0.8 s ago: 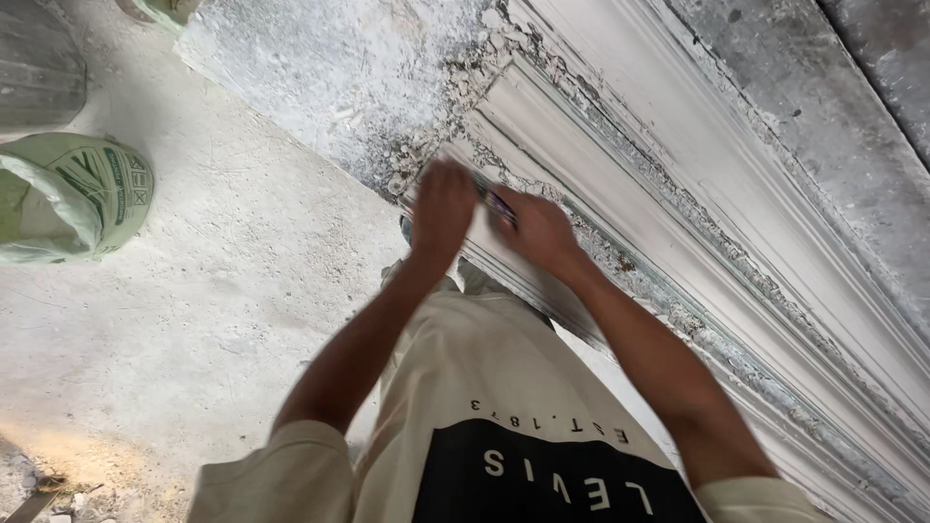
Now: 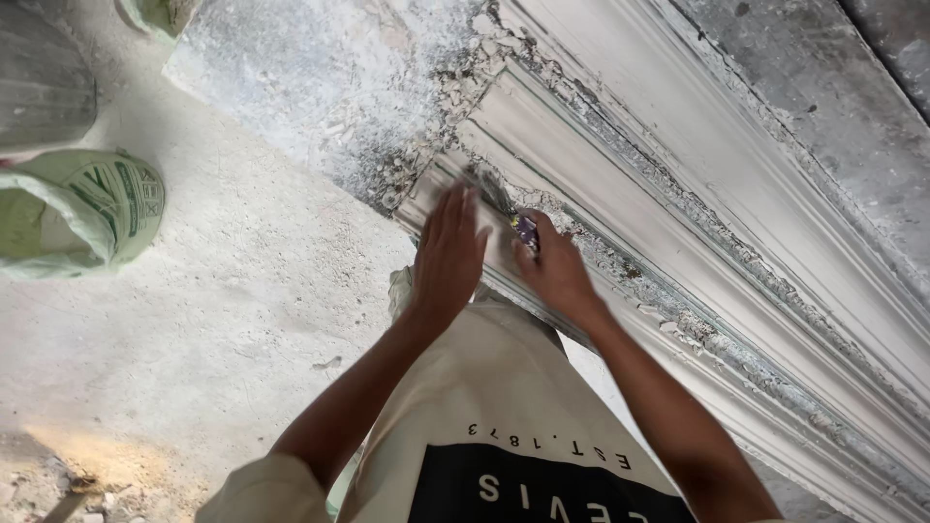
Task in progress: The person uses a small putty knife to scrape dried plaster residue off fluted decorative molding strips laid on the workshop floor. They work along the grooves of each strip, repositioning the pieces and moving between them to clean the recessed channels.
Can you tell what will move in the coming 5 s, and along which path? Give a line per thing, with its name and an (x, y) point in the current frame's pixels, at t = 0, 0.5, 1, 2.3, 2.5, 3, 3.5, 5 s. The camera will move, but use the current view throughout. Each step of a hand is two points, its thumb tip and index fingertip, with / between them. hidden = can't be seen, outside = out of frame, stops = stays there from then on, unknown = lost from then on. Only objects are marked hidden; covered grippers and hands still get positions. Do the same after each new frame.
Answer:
small putty knife with purple handle: (513, 218) (462, 206) (530, 239) (664, 335) (648, 322) (736, 389) (747, 392) (904, 507)
left hand: (490, 234)/(473, 200) (421, 215)/(424, 194) (490, 207)/(522, 213) (650, 320)/(652, 315) (641, 307)/(641, 302) (718, 373)/(729, 369) (726, 373)/(746, 375) (894, 498)/(902, 496)
right hand: (516, 246)/(523, 212) (592, 333)/(626, 309) (616, 349)/(676, 360) (629, 346)/(693, 384) (630, 351)/(691, 385) (599, 345)/(652, 361) (741, 418)/(779, 444) outside

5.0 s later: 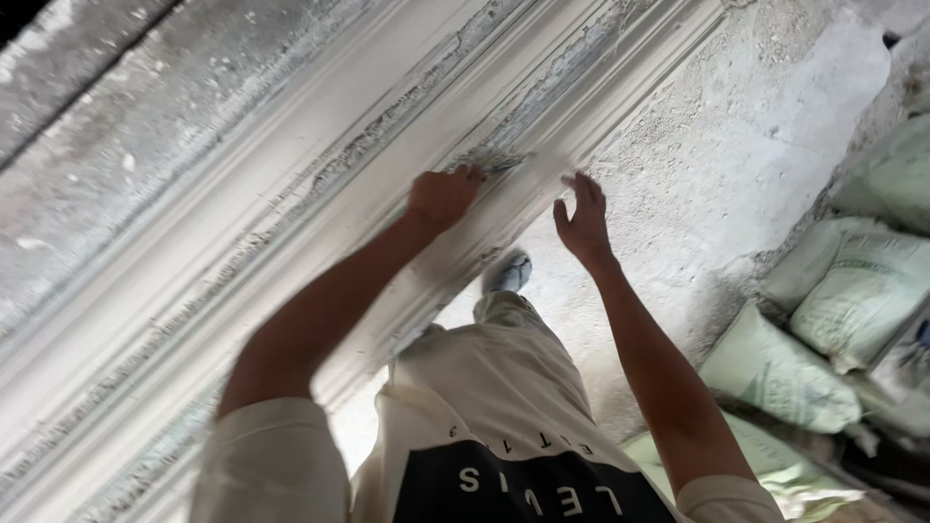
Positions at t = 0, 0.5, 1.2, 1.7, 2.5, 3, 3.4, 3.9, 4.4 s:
small putty knife with purple handle: (490, 167) (487, 179) (533, 143) (602, 69) (618, 46) outside (417, 238) (417, 353) outside
left hand: (468, 187)/(475, 166) (464, 201)/(467, 180) (494, 173)/(512, 145) (576, 91)/(586, 68) (595, 67)/(605, 44) outside (453, 242)/(433, 250) (445, 356)/(437, 355) (390, 505)/(387, 510)
right hand: (553, 199)/(562, 172) (544, 162)/(598, 114) (578, 175)/(600, 132) (638, 105)/(632, 91) (657, 70)/(665, 46) (655, 66)/(657, 55) outside (455, 236)/(450, 237) (352, 439)/(356, 426)

